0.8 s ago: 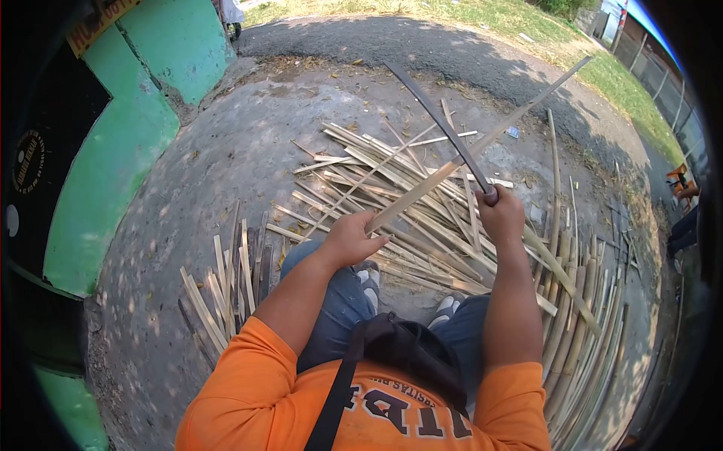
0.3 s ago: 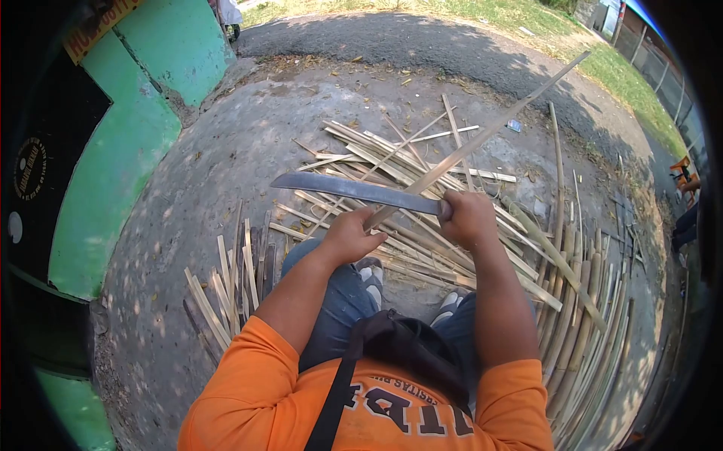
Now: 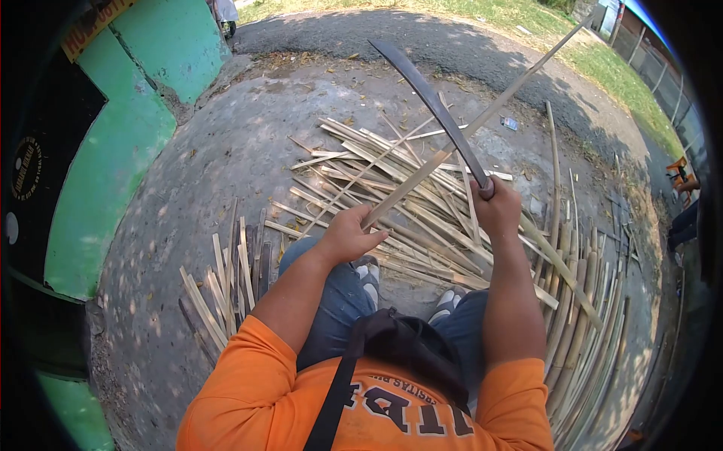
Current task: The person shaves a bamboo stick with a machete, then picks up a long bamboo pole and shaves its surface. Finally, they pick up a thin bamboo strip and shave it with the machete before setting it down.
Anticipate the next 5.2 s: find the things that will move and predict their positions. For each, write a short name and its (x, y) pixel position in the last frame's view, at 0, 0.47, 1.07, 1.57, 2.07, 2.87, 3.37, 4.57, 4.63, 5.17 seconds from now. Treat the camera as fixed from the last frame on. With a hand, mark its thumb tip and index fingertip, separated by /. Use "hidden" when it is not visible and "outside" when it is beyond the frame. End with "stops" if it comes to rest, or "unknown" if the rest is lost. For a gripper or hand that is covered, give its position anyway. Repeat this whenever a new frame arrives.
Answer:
long steel machete: (442, 116) (403, 146) (415, 141) (375, 194) (463, 119) (395, 150) (454, 122) (391, 157) (414, 139) (372, 179)
long thin bamboo strip: (469, 131) (466, 136) (473, 149) (476, 146) (475, 147) (464, 127) (474, 146) (472, 144) stops
right hand: (471, 185)/(481, 188) (463, 190)/(471, 191) (472, 189)/(481, 193) (447, 205)/(452, 204) (477, 186)/(488, 192) (451, 196)/(460, 200) (471, 186)/(481, 191) (452, 196)/(457, 196) (459, 191)/(468, 192) (446, 202)/(449, 200)

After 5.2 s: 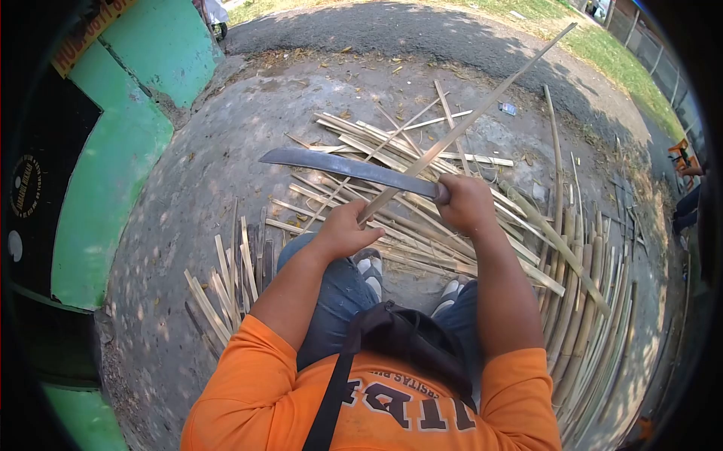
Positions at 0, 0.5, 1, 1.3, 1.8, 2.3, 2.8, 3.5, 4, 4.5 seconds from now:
long steel machete: (366, 171) (433, 109) (437, 111) (386, 144) (480, 88) (556, 92) (544, 100) (518, 129) (453, 107) (454, 108)
long thin bamboo strip: (461, 127) (463, 123) (463, 127) (464, 122) (486, 103) (527, 132) (504, 150) (478, 180) (449, 158) (315, 131)
left hand: (383, 231)/(366, 221) (385, 233)/(368, 222) (384, 233)/(366, 224) (385, 232)/(368, 223) (382, 233)/(363, 226) (377, 290)/(353, 284) (363, 310)/(342, 306) (328, 299)/(309, 274) (354, 303)/(335, 287) (306, 280)/(289, 276)
right hand: (442, 191)/(446, 189) (462, 174)/(473, 179) (470, 171)/(480, 176) (453, 183)/(458, 183) (485, 162)/(493, 163) (502, 169)/(505, 148) (485, 187)/(479, 165) (448, 199)/(450, 197) (414, 221)/(418, 210) (462, 200)/(474, 187)

